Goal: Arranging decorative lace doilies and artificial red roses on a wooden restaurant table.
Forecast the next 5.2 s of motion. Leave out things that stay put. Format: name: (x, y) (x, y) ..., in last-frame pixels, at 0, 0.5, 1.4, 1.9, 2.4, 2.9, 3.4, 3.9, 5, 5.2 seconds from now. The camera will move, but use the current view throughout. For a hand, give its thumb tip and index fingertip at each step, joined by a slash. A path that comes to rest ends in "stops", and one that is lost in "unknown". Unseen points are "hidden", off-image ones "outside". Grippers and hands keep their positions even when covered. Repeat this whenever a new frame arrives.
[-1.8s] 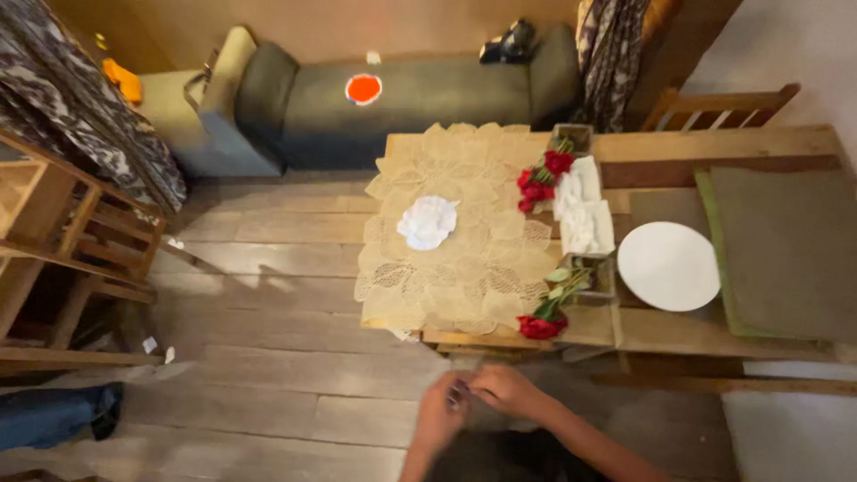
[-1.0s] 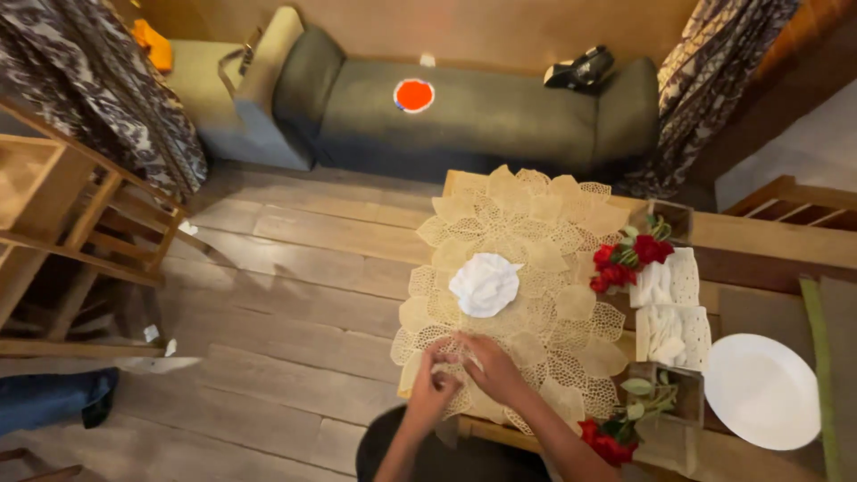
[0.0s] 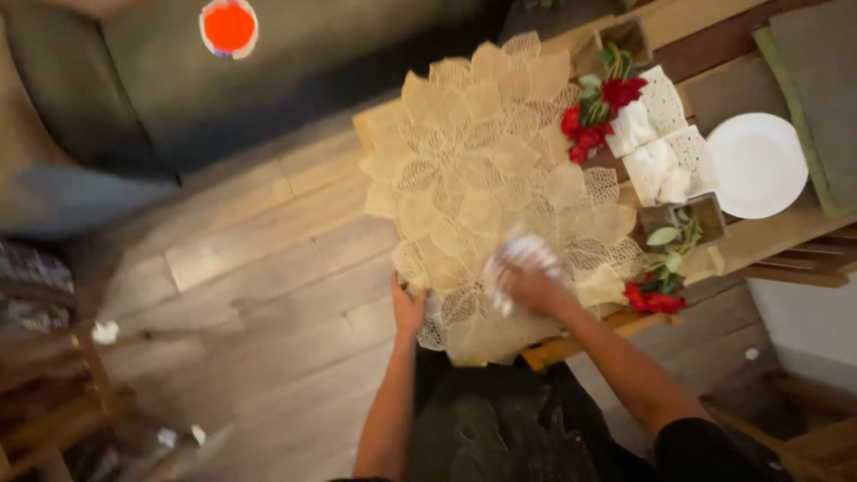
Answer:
white and orange cleaning cloth: (522, 272) (492, 301) (465, 281) (444, 299) (459, 296) (577, 275) (511, 276) (465, 267) (477, 225) (456, 268)
beige flower-shaped lace doily: (479, 274) (484, 272) (475, 272) (465, 274) (435, 304) (465, 249) (462, 258) (465, 268) (485, 252) (486, 263)
left hand: (427, 289)/(392, 272) (441, 302)/(421, 295) (424, 303)/(410, 287) (421, 309)/(418, 293) (446, 361)/(440, 332) (508, 325)/(527, 298) (454, 324)/(459, 293) (439, 327)/(448, 312) (438, 291)/(385, 276) (437, 289)/(392, 291)
right hand: (516, 291)/(506, 277) (490, 323)/(468, 309) (466, 301)/(443, 280) (431, 327)/(418, 300) (453, 293)/(450, 277) (591, 259)/(575, 255) (498, 291)/(507, 264) (462, 280)/(457, 263) (465, 254)/(454, 224) (463, 290)/(440, 272)

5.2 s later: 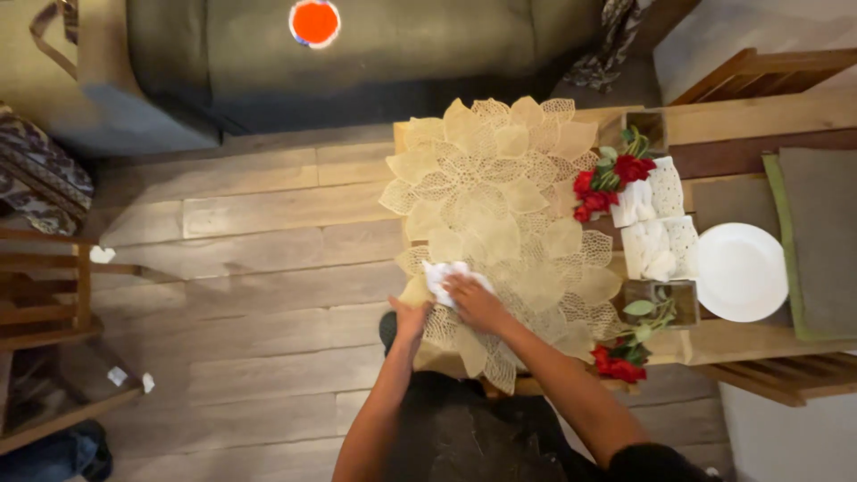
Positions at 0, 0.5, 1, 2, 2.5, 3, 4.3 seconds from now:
white and orange cleaning cloth: (457, 284) (512, 308) (487, 321) outside outside outside outside
beige flower-shaped lace doily: (485, 292) (485, 293) (472, 288) (586, 407) (576, 435) (672, 477) outside
left hand: (432, 301)/(390, 291) (440, 301)/(444, 293) (445, 313)/(450, 293) (581, 470)/(615, 469) outside outside outside
right hand: (457, 307)/(441, 283) (504, 336)/(508, 318) (493, 339)/(483, 320) (674, 406)/(626, 386) (621, 475)/(595, 458) outside/(702, 481) outside

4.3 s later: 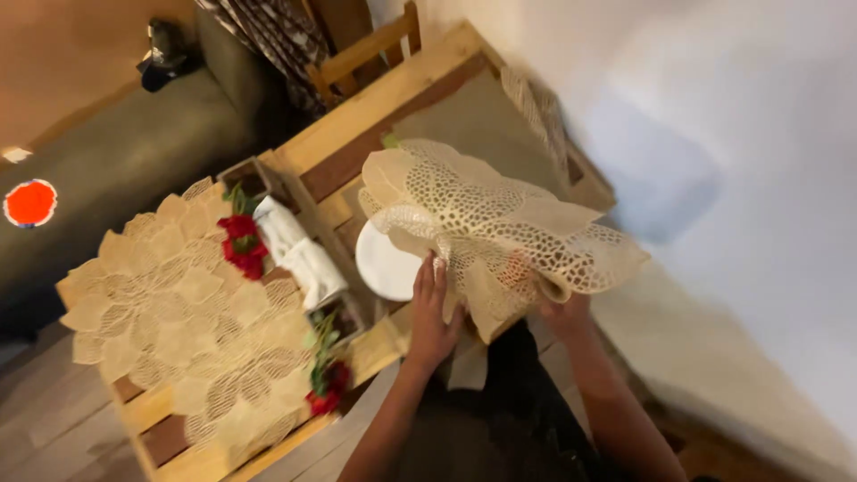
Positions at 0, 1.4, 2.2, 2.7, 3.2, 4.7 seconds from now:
white and orange cleaning cloth: (522, 274) (457, 281) (417, 362) (442, 433) (405, 450) (236, 341)
beige flower-shaped lace doily: (489, 241) (507, 175) stops
left hand: (464, 298)/(442, 257) (411, 310)/(410, 318) (336, 388)/(323, 401) (339, 478)/(322, 457) outside/(265, 480) (225, 415)/(179, 396)
right hand: (540, 275)/(542, 260) (453, 258)/(448, 257) (422, 336)/(419, 330) (443, 408)/(440, 402) (405, 423)/(402, 417) (228, 371)/(207, 346)

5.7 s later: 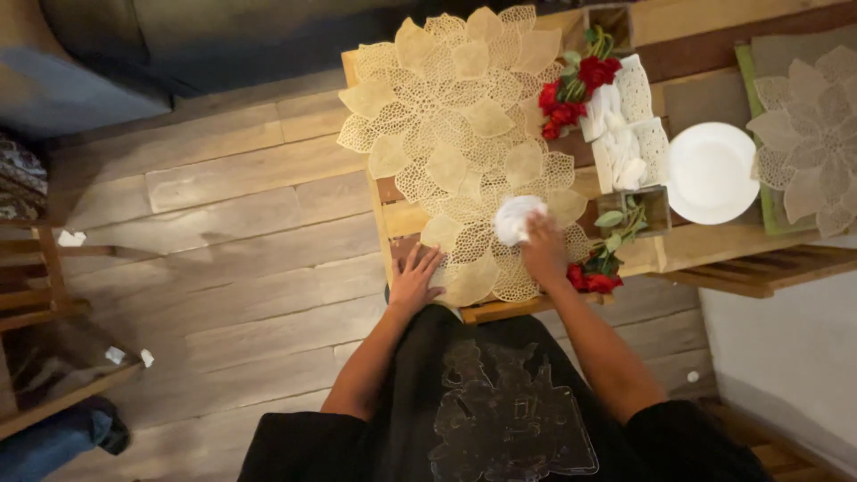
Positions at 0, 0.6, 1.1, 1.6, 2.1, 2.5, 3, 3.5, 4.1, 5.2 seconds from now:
white and orange cleaning cloth: (521, 221) (475, 247) (510, 228) (495, 250) (529, 204) (590, 213) (496, 222) (455, 232) (443, 224) (452, 252)
beige flower-shaped lace doily: (503, 224) (503, 224) (499, 208) (488, 234) (520, 245) (581, 248) (470, 247) (466, 240) stops
left hand: (443, 294)/(442, 253) (442, 289)/(439, 268) (442, 255)/(440, 251) (470, 253)/(467, 250) (564, 263)/(573, 253) (573, 259)/(587, 258) (399, 258)/(390, 239) (440, 290)/(418, 238) (438, 269)/(402, 232) (422, 285)/(398, 236)
right hand: (521, 241)/(529, 218) (482, 268)/(473, 246) (511, 234)/(517, 220) (507, 263)/(503, 255) (534, 246)/(530, 226) (574, 228)/(572, 217) (502, 247)/(511, 216) (444, 263)/(434, 229) (448, 248)/(435, 217) (458, 279)/(455, 251)

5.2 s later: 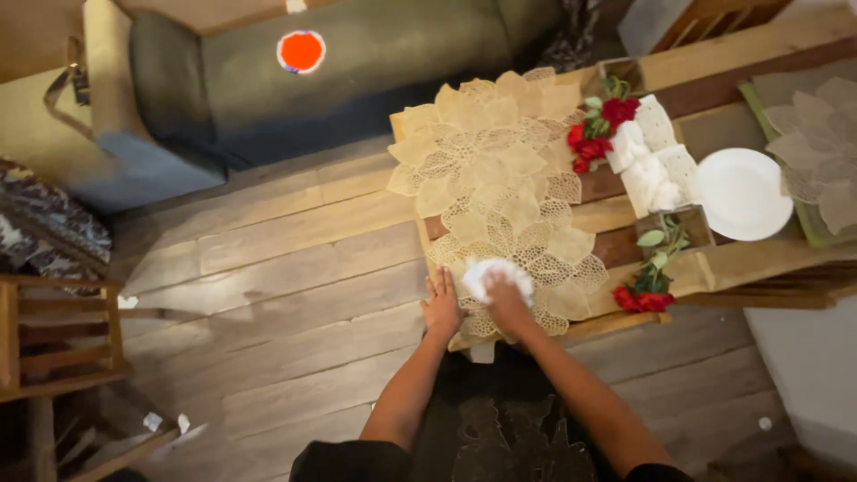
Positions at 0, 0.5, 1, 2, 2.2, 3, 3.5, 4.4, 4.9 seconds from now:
white and orange cleaning cloth: (498, 281) (543, 289) (561, 281) (540, 306) (561, 309) (598, 253) (507, 295) (585, 258) (501, 264)
beige flower-shaped lace doily: (513, 265) (513, 265) (513, 265) (520, 265) (522, 264) (510, 272) (498, 299) (558, 232) (491, 266)
left hand: (471, 315)/(445, 268) (466, 311)/(441, 264) (493, 345)/(510, 310) (504, 318)/(503, 305) (502, 317)/(498, 304) (450, 273)/(451, 282) (444, 340)/(445, 345) (510, 265)/(513, 251) (439, 305)/(424, 299)
right hand: (506, 307)/(501, 279) (533, 311)/(526, 286) (559, 309)/(547, 280) (543, 305)/(529, 299) (556, 301)/(541, 295) (606, 270)/(614, 252) (495, 331)/(486, 304) (546, 268)/(565, 243) (503, 280)/(499, 249)

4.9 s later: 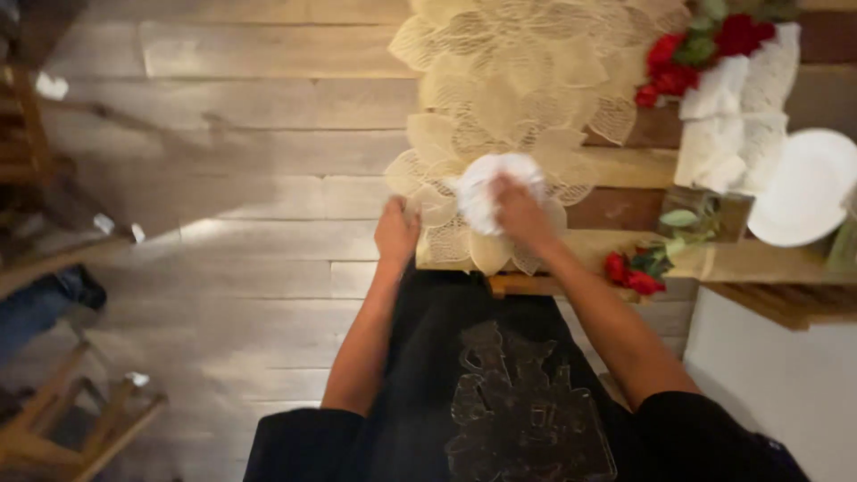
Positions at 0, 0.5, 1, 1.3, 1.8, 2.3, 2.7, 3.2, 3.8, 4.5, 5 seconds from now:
white and orange cleaning cloth: (501, 191) (474, 140) (535, 172) (458, 226) (528, 237) (485, 244) (545, 277) (645, 351) (816, 419) outside outside
beige flower-shaped lace doily: (489, 185) (487, 185) (487, 185) (487, 185) (487, 185) (477, 197) (504, 237) (716, 362) outside outside outside
left hand: (416, 214)/(402, 201) (430, 227)/(421, 176) (422, 220)/(421, 172) (416, 207)/(421, 169) (457, 255)/(466, 220) (461, 250)/(468, 231) (491, 283)/(494, 270) (716, 442)/(745, 434) outside outside outside
right hand: (496, 210)/(504, 173) (455, 175)/(466, 134) (495, 202)/(522, 167) (444, 249)/(458, 205) (505, 250)/(532, 229) (486, 254)/(493, 250) (548, 283)/(542, 275) (651, 352)/(638, 344) (822, 439)/(824, 411) outside outside

